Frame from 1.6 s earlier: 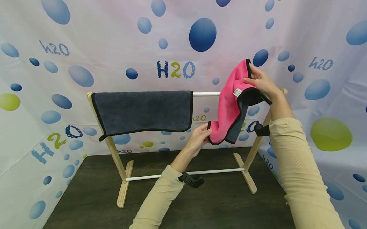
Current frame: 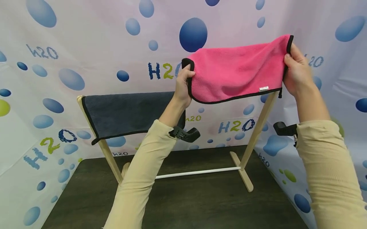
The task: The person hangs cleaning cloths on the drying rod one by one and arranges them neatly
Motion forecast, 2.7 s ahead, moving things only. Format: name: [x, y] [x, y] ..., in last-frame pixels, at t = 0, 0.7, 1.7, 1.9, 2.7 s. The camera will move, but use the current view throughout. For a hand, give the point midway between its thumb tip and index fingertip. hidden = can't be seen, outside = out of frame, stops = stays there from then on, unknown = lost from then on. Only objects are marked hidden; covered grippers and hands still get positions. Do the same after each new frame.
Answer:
pink cleaning cloth with black trim: [236, 72] [235, 107] [231, 111] stops
left hand: [194, 75] [198, 100] [192, 121] [190, 120] [188, 122]
right hand: [284, 44] [272, 89] [271, 112] [271, 115] [270, 124]

